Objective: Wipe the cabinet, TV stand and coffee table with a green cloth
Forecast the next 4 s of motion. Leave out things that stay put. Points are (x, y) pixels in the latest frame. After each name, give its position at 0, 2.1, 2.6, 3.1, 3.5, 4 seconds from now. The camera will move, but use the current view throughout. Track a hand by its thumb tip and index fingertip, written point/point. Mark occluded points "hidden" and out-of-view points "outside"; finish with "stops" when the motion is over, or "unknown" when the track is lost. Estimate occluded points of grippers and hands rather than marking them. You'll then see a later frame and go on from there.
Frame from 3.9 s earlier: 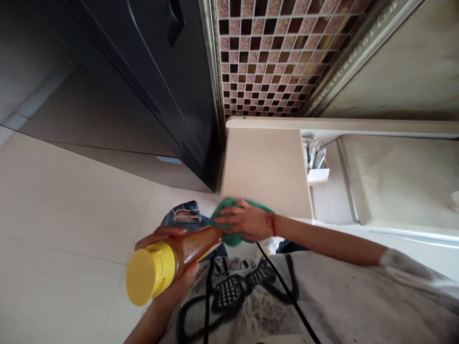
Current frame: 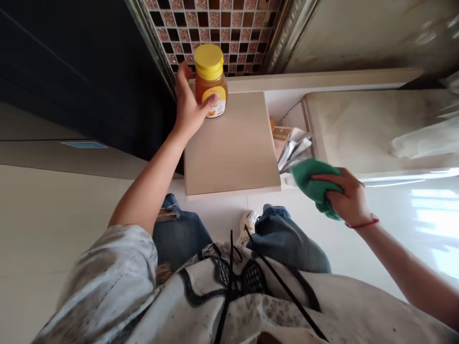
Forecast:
green cloth: (317, 184) (269, 225) (289, 235) (285, 230) (289, 236) (275, 223)
honey bottle with yellow cap: (211, 84) (206, 95) stops
open pale carton of sachets: (290, 148) (290, 148) (284, 174) (302, 207) (262, 222) (253, 221)
bunch of silver sachets: hidden (292, 217) (281, 217) (273, 217) (292, 226) (262, 223)
left hand: (218, 101)/(194, 67) (272, 212)/(284, 205) (280, 179)/(282, 162) (277, 195)/(266, 188) (247, 219)/(237, 214) (237, 215)/(232, 209)
right hand: (320, 190)/(305, 178) (271, 230)/(268, 233) (270, 223)/(277, 211) (270, 217)/(267, 218) (289, 228)/(290, 226) (251, 224)/(250, 221)

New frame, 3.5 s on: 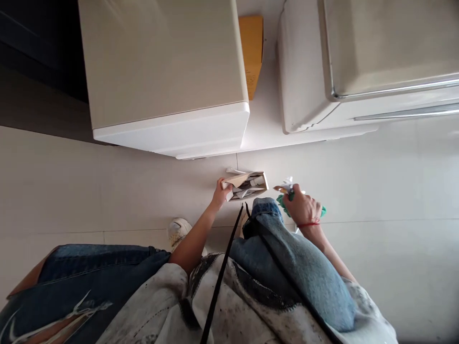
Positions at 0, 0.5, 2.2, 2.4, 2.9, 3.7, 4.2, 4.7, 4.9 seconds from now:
green cloth: (287, 203) (268, 187) (271, 196) (273, 198) (275, 203) (276, 199) (277, 196) (252, 131) (248, 116)
open pale carton of sachets: (246, 184) (239, 185) (240, 186) (241, 185) (245, 184) (248, 183) (243, 182) outside (7, 26)
bunch of silver sachets: (285, 187) (239, 182) hidden hidden hidden hidden hidden hidden hidden
left hand: (234, 184)/(225, 180) (226, 181)/(221, 175) (228, 195)/(234, 197) (228, 182)/(233, 178) (237, 183)/(235, 188) (242, 194)/(240, 183) (225, 193)/(238, 171) unknown
right hand: (286, 194)/(289, 191) (237, 189)/(238, 186) (246, 191)/(243, 189) (248, 191)/(246, 187) (243, 195)/(249, 187) (253, 203)/(250, 192) (290, 184)/(284, 184) (243, 138)/(239, 129) (238, 122)/(235, 114)

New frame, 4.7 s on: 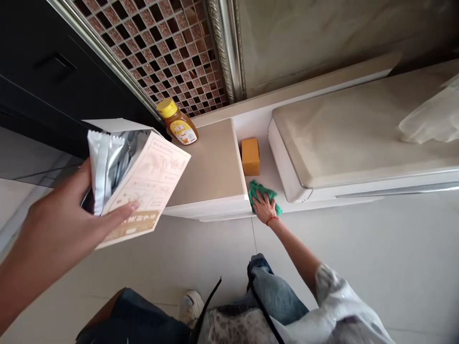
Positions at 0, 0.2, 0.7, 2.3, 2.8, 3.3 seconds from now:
green cloth: (263, 197) (259, 185) (264, 243) hidden (275, 255) (273, 204)
open pale carton of sachets: (136, 183) (151, 173) (171, 170) (173, 164) stops
orange box: (250, 157) (250, 157) (250, 157) (266, 141) (258, 152) hidden
left hand: (130, 201)/(110, 155) (146, 177)/(134, 156) (167, 174)/(160, 156) (275, 142)/(269, 119) (266, 158)/(261, 134) unknown
right hand: (256, 203)/(252, 195) (251, 190)/(248, 183) (269, 238)/(259, 235) unknown

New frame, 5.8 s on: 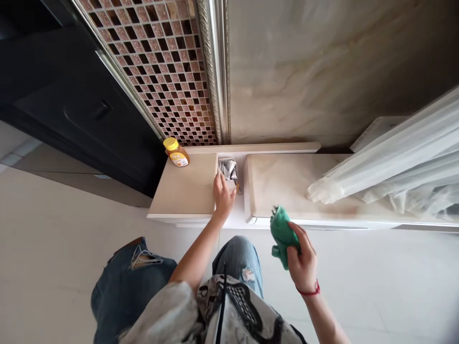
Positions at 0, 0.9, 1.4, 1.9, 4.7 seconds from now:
green cloth: (283, 235) (269, 202) (315, 184) (341, 163) (373, 194)
left hand: (233, 189)/(221, 175) (201, 201)/(195, 187) (193, 202)/(187, 188) (191, 208)/(185, 191) (191, 202)/(188, 192)
right hand: (284, 246)/(280, 221) (262, 212)/(257, 200) (307, 177)/(309, 169) (338, 157)/(351, 157) (330, 193)/(318, 191)

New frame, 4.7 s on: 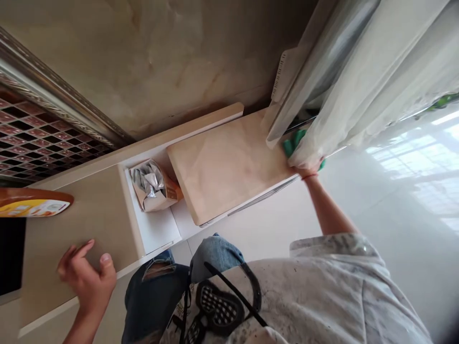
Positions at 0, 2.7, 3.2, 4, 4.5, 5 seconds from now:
green cloth: (298, 147) hidden (226, 213) (213, 235) (122, 182) (65, 279)

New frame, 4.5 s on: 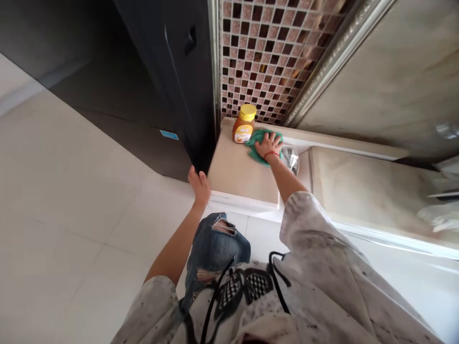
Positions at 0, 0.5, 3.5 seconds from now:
green cloth: (261, 146) (212, 179) (273, 217)
left hand: (199, 169)/(193, 166) (183, 182)/(185, 175) outside
right hand: (257, 144)/(265, 136) (204, 187)/(199, 174) (278, 224)/(267, 222)

